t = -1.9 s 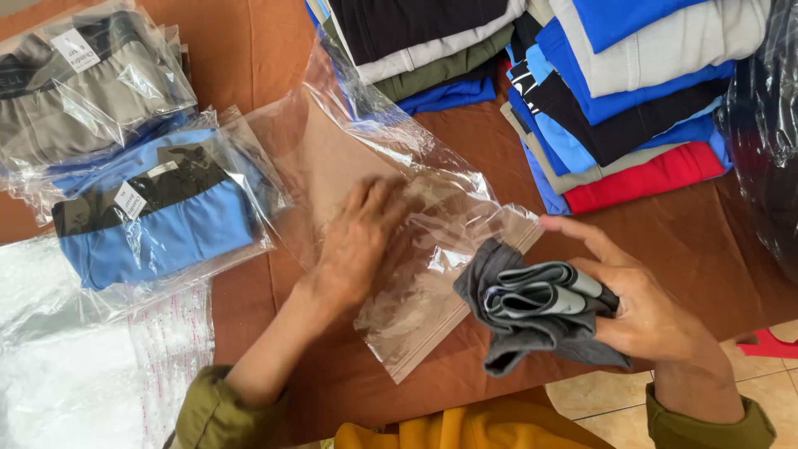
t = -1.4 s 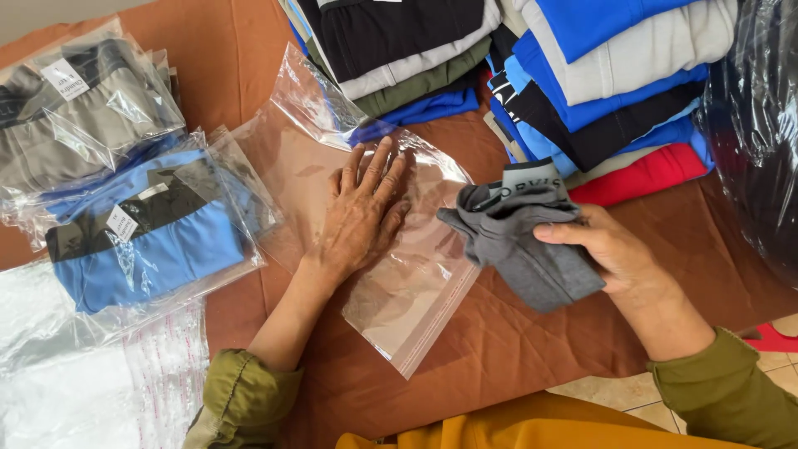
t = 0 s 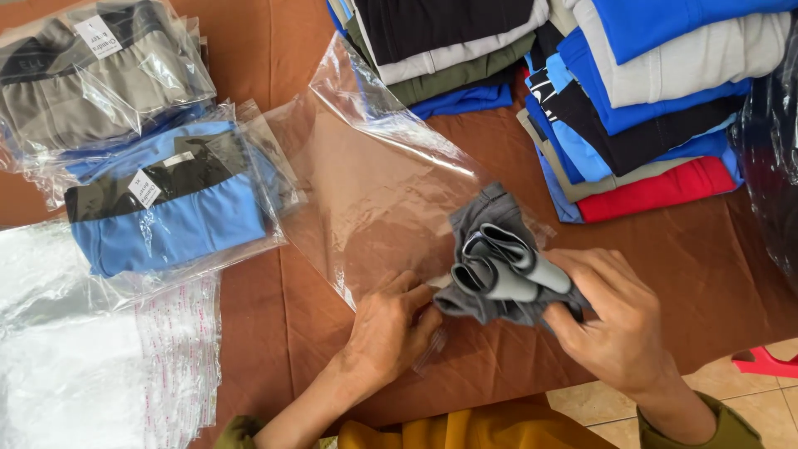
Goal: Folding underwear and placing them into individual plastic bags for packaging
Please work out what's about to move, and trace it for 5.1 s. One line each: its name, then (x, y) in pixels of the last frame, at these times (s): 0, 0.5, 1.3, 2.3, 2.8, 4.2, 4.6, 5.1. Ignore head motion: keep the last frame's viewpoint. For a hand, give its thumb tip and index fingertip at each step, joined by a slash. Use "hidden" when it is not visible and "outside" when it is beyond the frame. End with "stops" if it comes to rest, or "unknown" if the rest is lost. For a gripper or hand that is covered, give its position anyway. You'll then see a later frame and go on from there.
dark gray Orvis boxer briefs: (505, 264) (481, 311) (469, 261) (443, 208) (446, 200) (398, 210) (474, 225) (418, 215)
clear plastic bag: (380, 200) (381, 188) (362, 180) (347, 149) (345, 140) (287, 203) (373, 152) (380, 164)
left hand: (433, 310)/(429, 312) (416, 270)/(417, 260) (440, 284)/(457, 258) (369, 234)/(365, 210) (368, 224)/(358, 225) (415, 291)/(439, 212) (416, 317)/(472, 250) (439, 262)/(393, 165)
right hand: (551, 300)/(541, 259) (523, 333)/(512, 299) (496, 289)/(493, 262) (468, 211)/(456, 205) (459, 190)/(460, 204) (433, 210)/(427, 188) (504, 233)/(503, 221) (450, 250)/(449, 203)

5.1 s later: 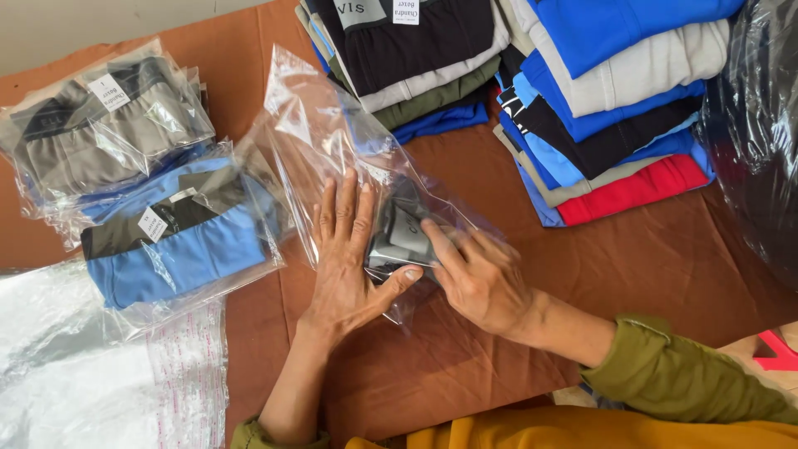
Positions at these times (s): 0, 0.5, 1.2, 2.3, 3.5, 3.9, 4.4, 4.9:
dark gray Orvis boxer briefs: (401, 231) (376, 220) (365, 180) (367, 204) (366, 202) (359, 195) (363, 207) (366, 208)
clear plastic bag: (362, 187) (352, 188) (363, 158) (384, 177) (386, 190) (387, 192) (390, 200) (396, 218)
left hand: (425, 272)/(373, 187) (401, 244)/(401, 203) (448, 294)/(417, 225) (419, 283)/(421, 227) (423, 304)/(347, 249) (411, 314)/(372, 254) (409, 331)/(384, 283) (394, 358)/(370, 288)
right hand: (435, 261)/(428, 217) (399, 251)/(376, 218) (391, 180)/(392, 138) (425, 217)/(394, 178) (369, 259)/(350, 216) (378, 264)/(353, 223) (375, 267)/(353, 219) (405, 271)/(358, 236)

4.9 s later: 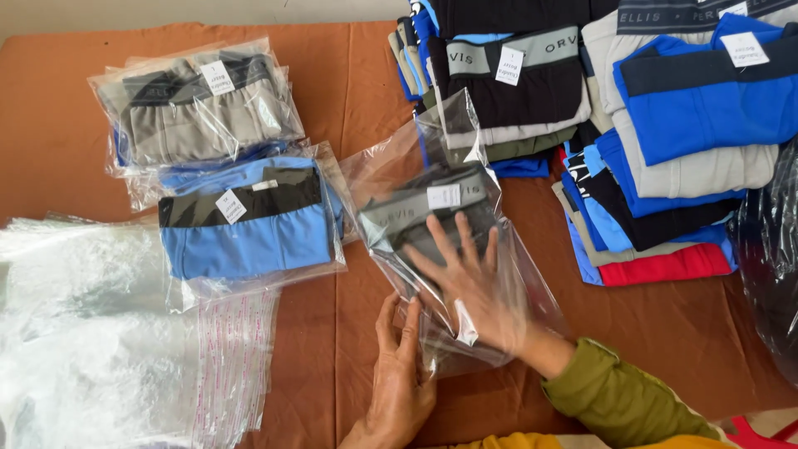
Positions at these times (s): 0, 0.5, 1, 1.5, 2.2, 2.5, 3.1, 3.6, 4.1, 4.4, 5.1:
dark gray Orvis boxer briefs: (430, 222) (417, 212) (444, 243) (446, 233) (456, 237) (459, 237) (462, 234) (458, 226) (460, 231) (460, 242) (455, 235)
clear plastic bag: (449, 237) (446, 255) (466, 287) (474, 283) (467, 301) (473, 299) (471, 288) (463, 268) (466, 285) (466, 296) (463, 290)
left hand: (420, 371)/(416, 299) (426, 397)/(441, 327) (450, 377)/(443, 326) (437, 276)/(417, 217) (435, 261)/(413, 195) (435, 254)/(407, 196) (442, 256)/(422, 209) (437, 255)/(420, 208) (438, 255)/(421, 210) (438, 258)/(420, 210) (417, 236)/(406, 199)
right hand: (439, 289)/(408, 246) (408, 284)/(398, 235) (452, 382)/(435, 326) (532, 338)/(507, 335) (523, 186)/(522, 186) (497, 186)/(495, 174) (522, 185)/(521, 168) (517, 183)/(515, 170) (520, 184)/(517, 173) (526, 183)/(521, 175) (521, 181)/(518, 179)

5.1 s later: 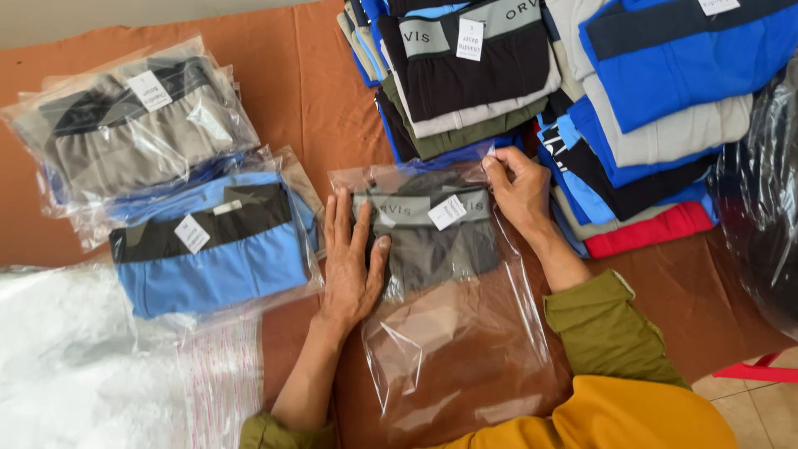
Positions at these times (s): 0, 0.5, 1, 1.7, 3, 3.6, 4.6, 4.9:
dark gray Orvis boxer briefs: (428, 232) (428, 230) (430, 236) (427, 231) (437, 247) (405, 252) (408, 241) (403, 237)
clear plastic bag: (443, 287) (438, 276) (446, 295) (445, 285) (449, 304) (421, 315) (423, 298) (413, 281)
left hand: (387, 240)/(370, 201) (387, 240)/(372, 199) (364, 233)/(350, 195) (373, 228)/(347, 192) (355, 227)/(326, 205) (343, 232)/(317, 202) (397, 252)/(370, 215) (394, 255)/(367, 215)
right hand: (490, 162)/(487, 160) (491, 167)/(491, 165) (491, 164)/(487, 159) (487, 157)/(483, 154) (488, 162)/(483, 160) (469, 189)/(472, 162) (448, 192)/(445, 179) (447, 191)/(445, 175)

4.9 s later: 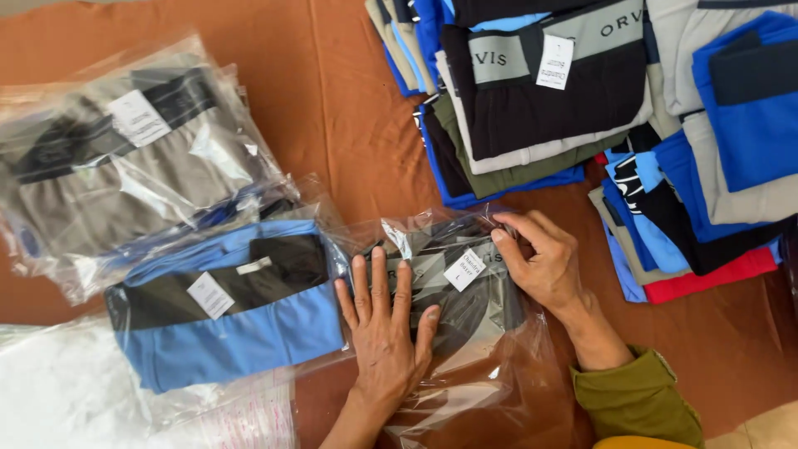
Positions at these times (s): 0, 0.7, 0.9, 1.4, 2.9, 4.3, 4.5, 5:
dark gray Orvis boxer briefs: (446, 289) (459, 298) (458, 297) (460, 296) (456, 298) (450, 304) (446, 309) (446, 312)
clear plastic bag: (459, 343) (471, 365) (477, 367) (468, 361) (468, 363) (471, 372) stops
left hand: (436, 309)/(405, 262) (443, 307)/(413, 263) (444, 307)/(412, 261) (441, 301)/(410, 253) (439, 304)/(409, 257) (464, 349)/(428, 280) (467, 356)/(426, 284) (476, 385)/(447, 314)
right hand: (498, 236)/(497, 217) (505, 242)/(503, 229) (505, 238)/(505, 227) (506, 242)/(506, 234) (506, 244)/(503, 235) (459, 293)/(459, 240) (460, 296)/(457, 241) (444, 307)/(437, 251)

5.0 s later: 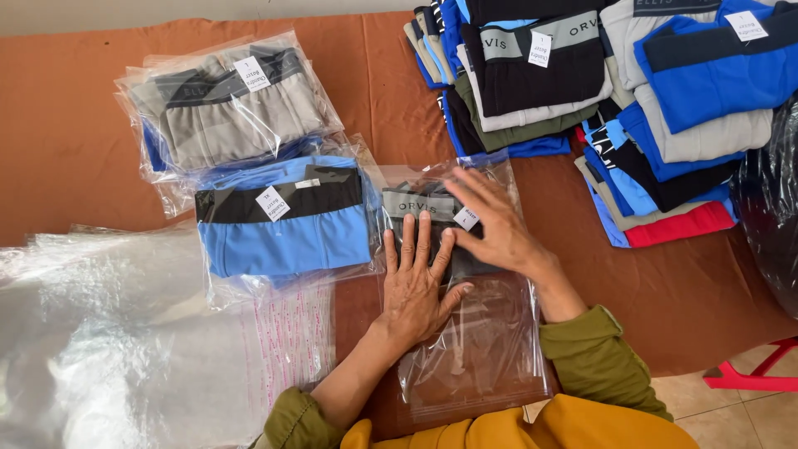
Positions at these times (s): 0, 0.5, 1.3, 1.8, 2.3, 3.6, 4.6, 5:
dark gray Orvis boxer briefs: (449, 229) (455, 229) (449, 228) (449, 229) (479, 198) (451, 187) (464, 222) (466, 235)
clear plastic bag: (464, 281) (474, 279) (468, 276) (467, 274) (484, 251) (453, 205) (467, 225) (469, 237)
left hand: (472, 286)/(450, 229) (417, 282)/(386, 294) (397, 303)/(387, 303) (398, 296)/(395, 299) (372, 217)/(376, 203) (388, 222)/(375, 211) (407, 286)/(417, 249) (429, 254)/(409, 216)
right hand: (447, 230)/(443, 181) (519, 214)/(518, 214) (530, 254)/(526, 258) (526, 266)/(523, 266) (609, 168)/(601, 159) (547, 189)/(550, 168) (549, 233)/(534, 234) (530, 203)/(529, 168)

